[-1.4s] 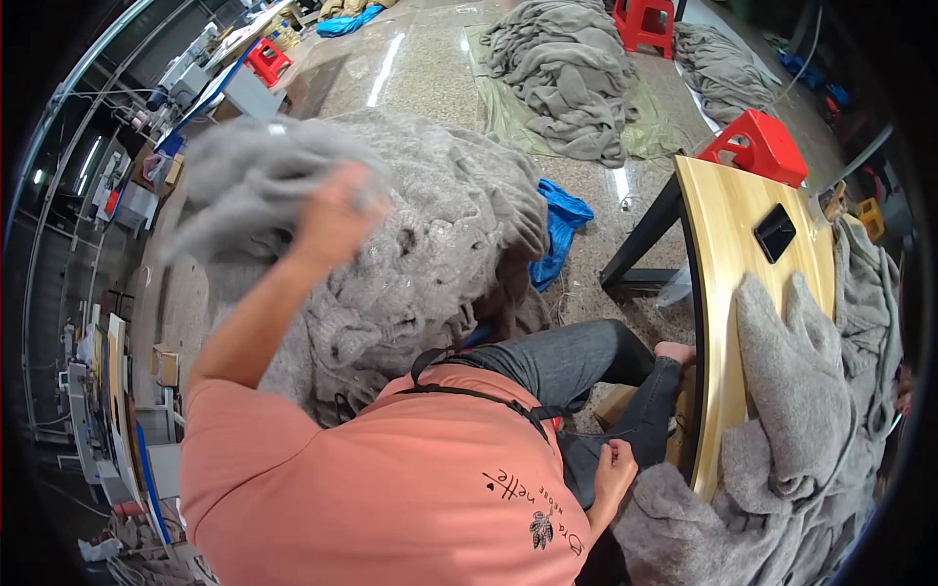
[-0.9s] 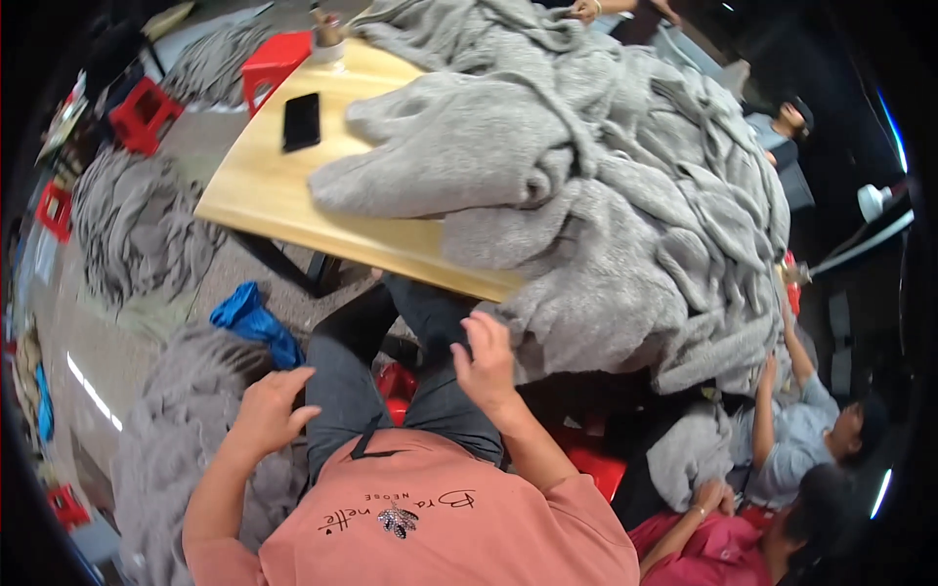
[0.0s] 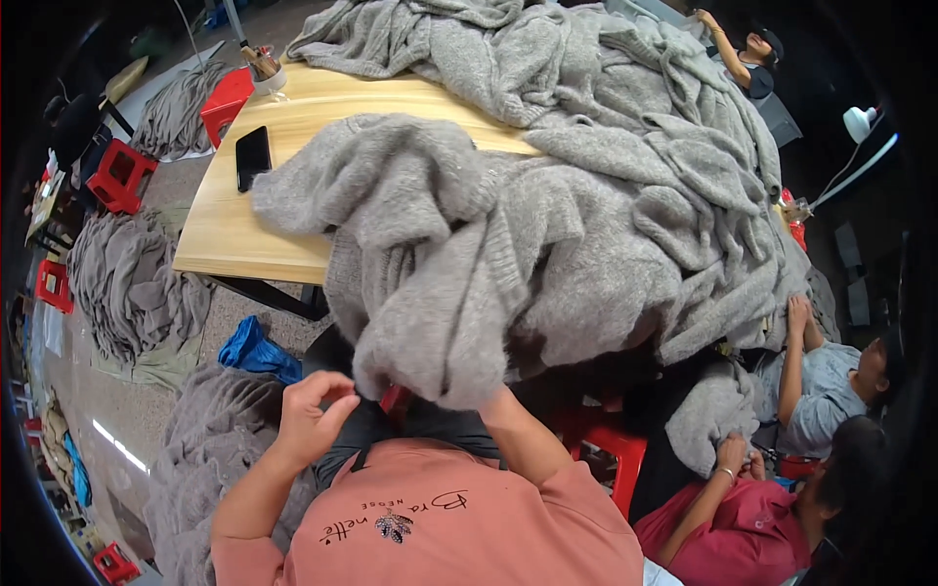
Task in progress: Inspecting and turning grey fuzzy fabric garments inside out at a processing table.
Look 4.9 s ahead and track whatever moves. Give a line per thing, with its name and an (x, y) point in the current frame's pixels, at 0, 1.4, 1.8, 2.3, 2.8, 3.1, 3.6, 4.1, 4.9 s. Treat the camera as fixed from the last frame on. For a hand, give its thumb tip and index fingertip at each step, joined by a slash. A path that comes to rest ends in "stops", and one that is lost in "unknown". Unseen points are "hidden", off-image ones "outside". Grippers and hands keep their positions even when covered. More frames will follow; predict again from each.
grey fuzzy knit garment: (418, 249) (395, 429) (419, 420) (282, 413) (432, 441) (419, 415) (400, 403) (383, 400) (385, 396)
left hand: (359, 411)/(355, 396) (459, 460)/(477, 449) (368, 490)/(355, 439) (88, 420)/(76, 402) (349, 427)/(348, 419) (410, 406)/(427, 395) (373, 383)/(367, 372) (382, 403)/(373, 387) (375, 406)/(378, 400)
right hand: (438, 335)/(426, 311) (441, 483)/(448, 414) (490, 384)/(480, 366) (521, 463)/(532, 471) (596, 519)/(644, 437) (456, 428)/(446, 401) (477, 383)/(472, 351) (387, 396)/(380, 388) (394, 400)/(392, 397)

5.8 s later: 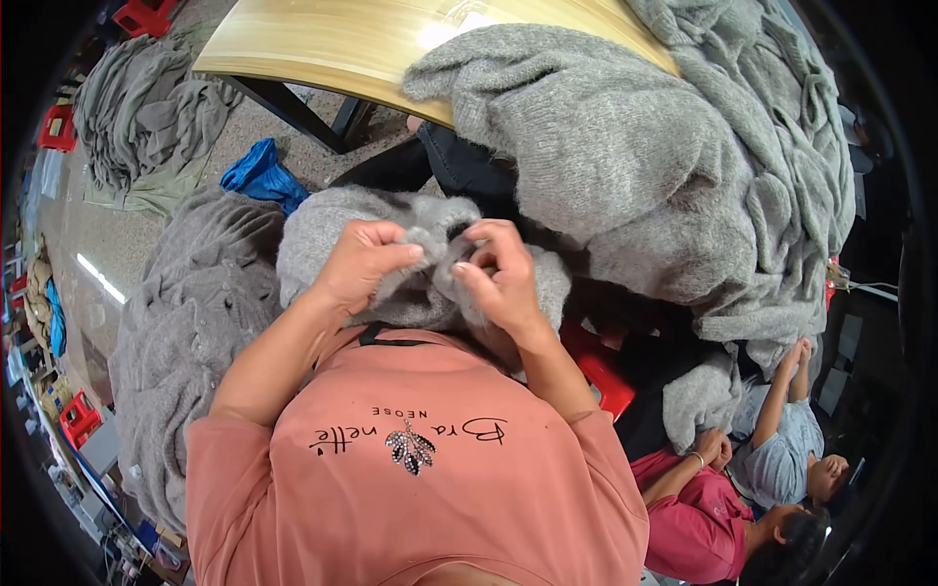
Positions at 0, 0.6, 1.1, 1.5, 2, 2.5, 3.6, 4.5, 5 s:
grey fuzzy knit garment: (418, 261) (426, 257) (421, 249) (410, 237) (402, 238) (403, 238) (414, 255) (406, 237) (420, 252)
left hand: (416, 259)/(421, 254) (248, 156)/(267, 141) (441, 268)/(443, 267) (425, 267)/(432, 265) (417, 276)/(426, 272) (402, 270)/(415, 261) (409, 236)/(404, 238) (434, 264)/(433, 263) (423, 236)/(427, 233)
right hand: (463, 268)/(471, 244) (600, 284)/(610, 267) (455, 306)/(452, 300) (450, 278)/(446, 271) (442, 288)/(439, 273) (432, 277)/(444, 279) (499, 232)/(499, 230) (442, 265)/(442, 263) (485, 293)/(493, 281)

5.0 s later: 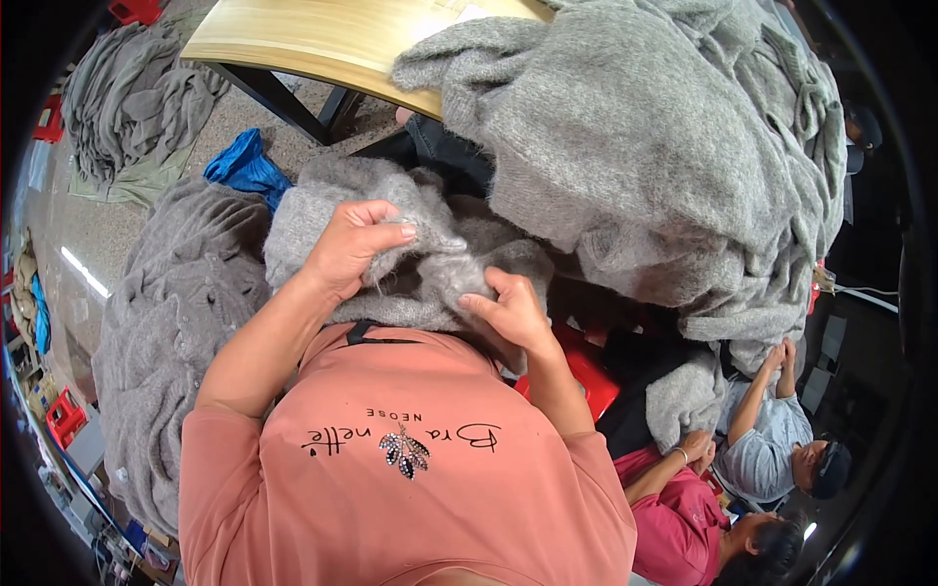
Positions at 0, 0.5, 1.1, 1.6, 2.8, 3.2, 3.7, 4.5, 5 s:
grey fuzzy knit garment: (407, 249) (398, 238) (395, 233) (389, 229) (380, 234) (391, 247) (383, 236) (402, 252) (398, 252)
left hand: (411, 234)/(416, 230) (438, 263)/(440, 260) (440, 269)/(438, 275) (428, 275)/(432, 267) (408, 277)/(424, 270) (397, 256)/(397, 248) (417, 279)/(416, 280) (401, 223)/(403, 223) (403, 227)/(407, 227)
right hand: (472, 291)/(480, 279) (454, 315)/(438, 306) (452, 292)/(450, 282) (445, 277)/(443, 270) (450, 292)/(450, 294) (503, 245)/(500, 239) (422, 266)/(426, 263) (523, 284)/(516, 272) (534, 290)/(519, 273)

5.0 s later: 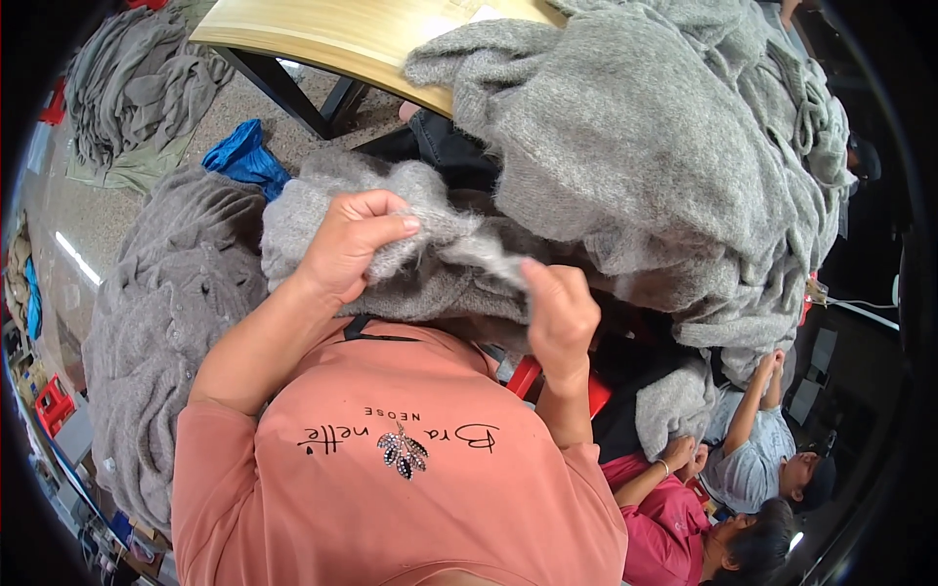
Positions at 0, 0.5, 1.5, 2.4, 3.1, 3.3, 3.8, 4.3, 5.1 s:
grey fuzzy knit garment: (403, 246) (393, 223) (390, 221) (388, 222) (391, 220) (393, 218) (396, 233) (392, 225) (408, 245)
left hand: (410, 221)/(414, 221) (434, 264)/(436, 269) (417, 259)/(421, 255) (414, 240)/(417, 241) (426, 258)/(424, 255) (425, 251)/(423, 248) (409, 253)/(409, 249) (425, 267)/(425, 265) (419, 231)/(419, 226)
right hand: (535, 290)/(522, 272) (448, 286)/(446, 277) (436, 271)/(441, 260) (433, 244)/(434, 247) (451, 265)/(452, 261) (448, 250)/(446, 241) (513, 241)/(511, 238) (441, 271)/(443, 258) (508, 291)/(511, 271)

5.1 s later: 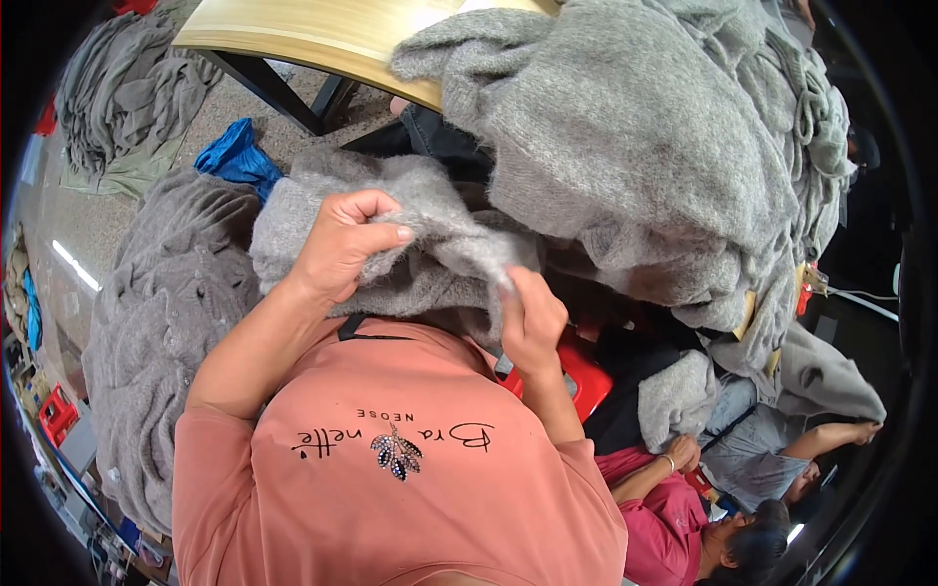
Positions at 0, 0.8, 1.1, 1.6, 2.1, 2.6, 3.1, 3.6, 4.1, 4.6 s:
grey fuzzy knit garment: (399, 246) (381, 217) (380, 219) (380, 219) (376, 219) (384, 224) (387, 229) stops
left hand: (409, 232)/(409, 227) (423, 266)/(428, 261) (418, 271)/(420, 266) (416, 260)/(416, 258) (405, 246)/(412, 243) (409, 257)/(407, 255) (391, 277)/(395, 266) (412, 284)/(407, 295) (408, 304)/(422, 293) (410, 291)/(424, 285)
right hand: (503, 290)/(505, 269) (445, 268)/(438, 260) (445, 276)/(437, 266) (440, 273)/(436, 264) (429, 246)/(428, 245) (436, 263)/(425, 251) (438, 281)/(426, 263) (434, 303)/(435, 298) (442, 308)/(439, 294) (438, 299)/(440, 293)

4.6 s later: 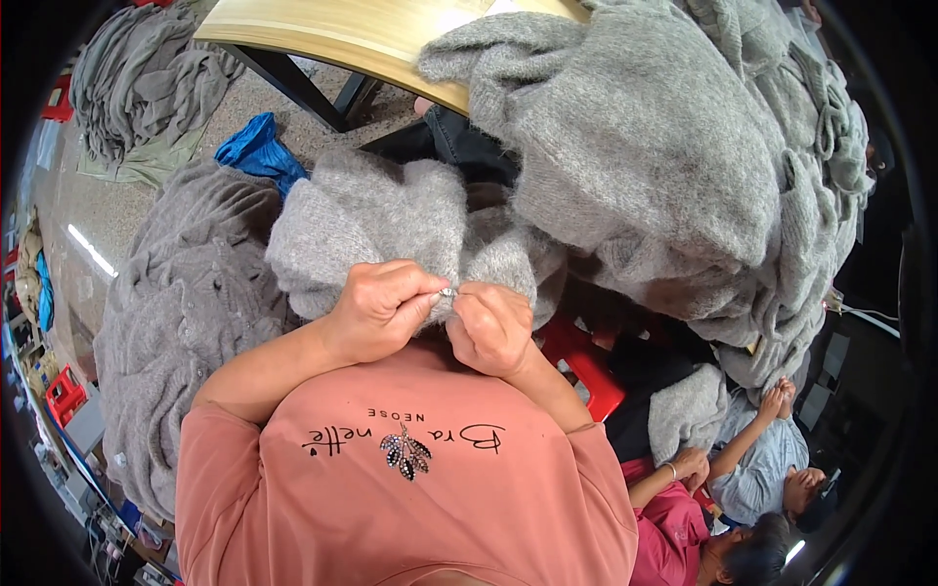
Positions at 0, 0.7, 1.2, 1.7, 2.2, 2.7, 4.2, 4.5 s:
grey fuzzy knit garment: (407, 237) (422, 253) (231, 458) outside hidden hidden hidden hidden
grey fuzzy knit garment: (645, 135) (645, 135) (645, 135) (645, 135) (645, 135) (729, 161) (431, 144) (444, 219)
left hand: (429, 297)/(444, 291) (424, 258)/(413, 234) unknown
right hand: (457, 305)/(459, 300) (422, 343)/(424, 333) (445, 266)/(446, 264) (431, 265)/(432, 262) (413, 272)/(413, 265) (450, 293)/(460, 288) (496, 335)/(516, 307) (513, 356)/(504, 350)

